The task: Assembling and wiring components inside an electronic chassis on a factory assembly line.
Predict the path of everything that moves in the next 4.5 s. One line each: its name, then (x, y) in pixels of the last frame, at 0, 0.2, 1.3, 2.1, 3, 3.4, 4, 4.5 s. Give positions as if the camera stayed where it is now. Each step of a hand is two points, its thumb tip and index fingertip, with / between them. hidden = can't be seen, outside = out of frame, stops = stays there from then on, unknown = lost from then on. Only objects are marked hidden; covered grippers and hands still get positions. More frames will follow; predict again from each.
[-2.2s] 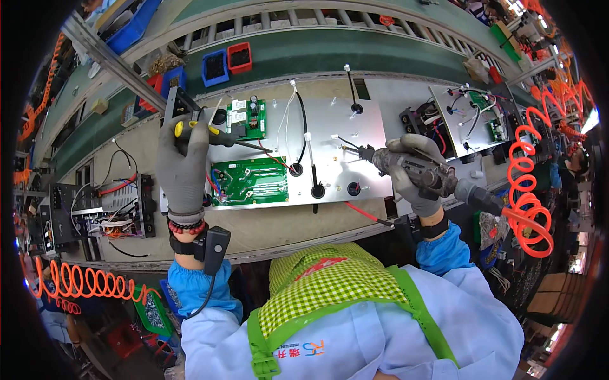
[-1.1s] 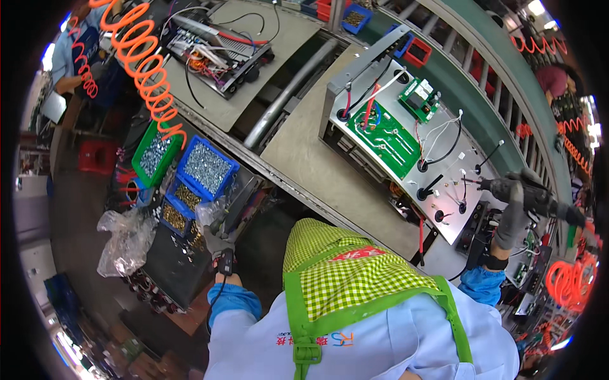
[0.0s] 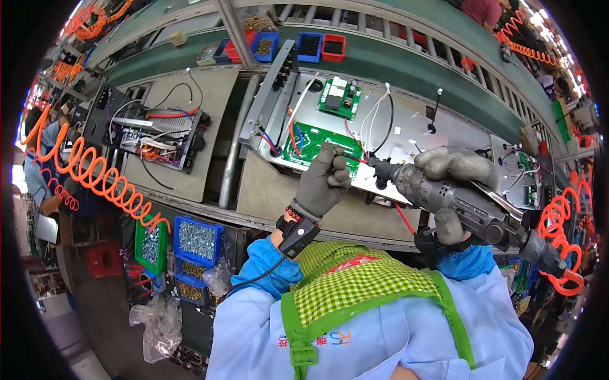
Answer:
grey pneumatic screwdriver: (447, 201) (449, 190) (430, 132) (395, 85) (414, 188) (229, 75) (198, 88) (208, 130)
metal chassis with green circuit boards: (357, 133) (357, 133) (357, 133) (357, 133) (357, 133) (357, 133) (357, 133) (349, 148)
left hand: (322, 148)/(339, 149) (330, 143)/(344, 142) (353, 173)/(362, 164) (340, 169)/(351, 169) (284, 178)/(299, 178) (242, 155)/(261, 157) (264, 145)/(277, 147) (313, 164)/(321, 176)
right hand: (434, 225)/(455, 166) (432, 217)/(453, 159) (395, 132)/(403, 106) (367, 96)/(378, 80) (381, 203)/(379, 150) (209, 107)/(206, 75) (192, 110)/(204, 99) (206, 144)/(220, 133)

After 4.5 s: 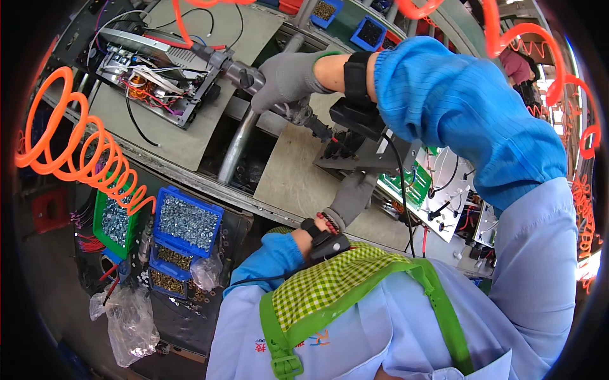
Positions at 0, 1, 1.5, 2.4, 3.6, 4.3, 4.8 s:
grey pneumatic screwdriver: (266, 90) (503, 81) (484, 76) (434, 10) (419, 5) (432, 285) (404, 288)
metal chassis with green circuit boards: (400, 166) (411, 155) (411, 155) (411, 155) (406, 157) (381, 150) (382, 109)
left hand: (374, 175)/(372, 187) (351, 96)/(354, 94) (370, 68)/(382, 72) (402, 86)/(401, 93) (435, 177)/(431, 167) (406, 123)/(396, 119) (390, 262)/(384, 256)
right hand: (260, 110)/(279, 99) (489, 72)/(489, 40) (472, 76)/(477, 47) (417, 13)/(417, 9) outside (423, 291)/(428, 288) (399, 296)/(408, 294)

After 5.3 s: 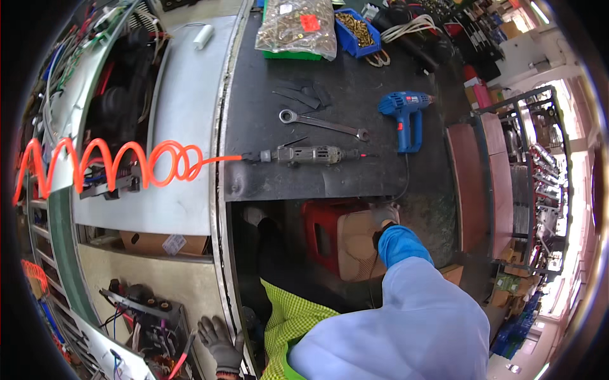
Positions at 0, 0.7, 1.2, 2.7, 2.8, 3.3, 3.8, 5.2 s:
black heat-shrink sleeve: (303, 96) (303, 96) (299, 83) (172, 364) (171, 364) (172, 363) (171, 365) hidden
left hand: (241, 334)/(215, 318) (234, 330)/(213, 314) (236, 320)/(219, 313) (181, 376)/(172, 363) outside/(168, 365) outside/(169, 365) outside/(170, 368) outside
right hand: (371, 207)/(376, 203) (311, 218)/(312, 217) (300, 78)/(301, 78) (184, 352)/(176, 349) (183, 355)/(175, 350) (182, 358)/(175, 350) (182, 359)/(175, 350) outside

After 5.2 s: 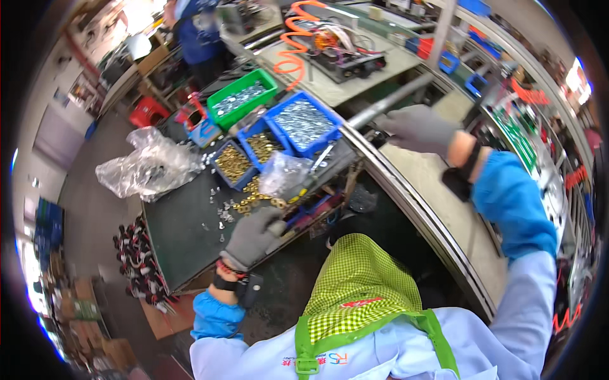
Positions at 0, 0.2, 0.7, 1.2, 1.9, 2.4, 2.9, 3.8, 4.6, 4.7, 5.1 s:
thin black wire with white connector: hidden hidden hidden (183, 194) (227, 174) (234, 191) (370, 162) (488, 228) (520, 196) (519, 194) (521, 184)
left hand: (282, 227)/(282, 217) (213, 229)/(209, 225) (197, 217)/(197, 221) (187, 208)/(191, 207) (240, 176)/(252, 169) (249, 171)/(256, 162) (380, 165)/(391, 165) (496, 253)/(496, 249) (519, 223)/(517, 220) (520, 219)/(517, 216) (522, 213)/(519, 211)
right hand: (395, 142)/(389, 130) (294, 147)/(288, 141) (267, 153)/(265, 153) (305, 132)/(296, 127) (310, 133)/(300, 132) (301, 114)/(298, 109) (425, 192)/(432, 170) (501, 280)/(505, 273) (513, 229)/(526, 222) (511, 224)/(523, 218) (517, 221)/(517, 216)

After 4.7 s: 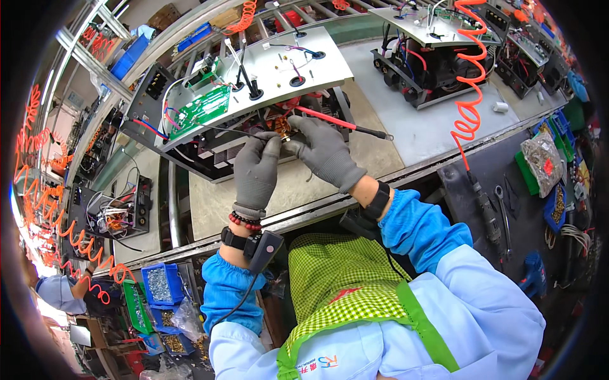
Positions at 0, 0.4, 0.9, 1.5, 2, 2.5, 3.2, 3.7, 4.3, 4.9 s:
grey pneumatic screwdriver: (488, 217) (488, 217) (488, 217) (488, 217) (488, 217) (488, 217) (488, 217) (488, 217) (486, 217) (475, 185)
thick red cable with ring terminal: (340, 123) (340, 123) (340, 123) (305, 146) (286, 120) (297, 114) (297, 115) (293, 115) (282, 114) (286, 111)
thin black wire with white connector: (245, 134) (243, 121) (321, 146) (390, 155) (343, 186) (288, 149) (260, 139) hidden hidden hidden
left hand: (276, 140)/(278, 137) (274, 131)/(276, 129) (301, 123)/(305, 122) (323, 172)/(328, 180) (308, 138)/(309, 136) (313, 132)/(313, 133) (310, 132)/(309, 140) (317, 148)/(309, 146) (310, 140)/(305, 144) (315, 137)/(310, 140)
right hand: (285, 147)/(292, 121) (285, 138)/(287, 129) (329, 153)/(321, 145) (329, 154)/(318, 146) (323, 159)/(317, 149) (317, 157)/(315, 148) (315, 157)/(311, 149) (313, 161)/(309, 149) (463, 218)/(451, 212) (476, 186)/(471, 173)

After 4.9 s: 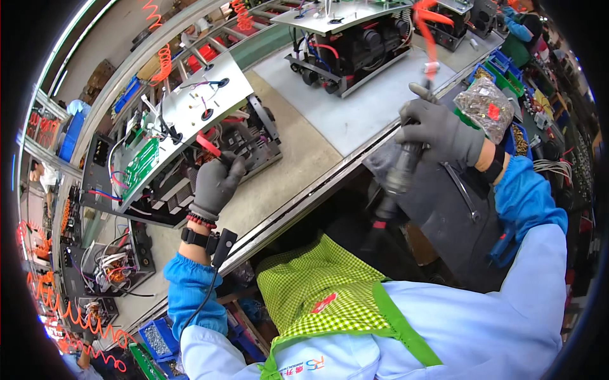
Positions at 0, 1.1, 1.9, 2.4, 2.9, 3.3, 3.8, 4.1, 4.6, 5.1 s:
grey pneumatic screwdriver: (407, 157) (325, 226) (318, 228) (326, 237) (323, 228) (309, 229) (302, 231) (300, 232) (296, 238) (301, 239)
thick red cable with ring terminal: (209, 146) (215, 145) (208, 142) (206, 146) (208, 146) (223, 143) (228, 137) (226, 138) stops
thin black wire with white connector: hidden (179, 131) (180, 126) (178, 133) (180, 127) (199, 156) (201, 152) (198, 153) (196, 154) (193, 154)
left hand: (240, 162)/(238, 166) (244, 159)/(240, 166) (241, 159)/(238, 165) (239, 159)/(237, 165) (243, 165)/(239, 162) (218, 191)/(221, 178) (235, 169)/(239, 160) (240, 166)/(249, 162) (246, 170)/(249, 163) (248, 167)/(248, 164)
right hand: (412, 157)/(402, 146) (325, 237)/(330, 236) (314, 252)/(321, 232) (317, 248)/(313, 253) (321, 240)/(322, 245) (330, 240)/(327, 241) (334, 242)/(330, 240) (333, 243)/(328, 242) (327, 239)/(326, 245) (326, 242)/(325, 246)

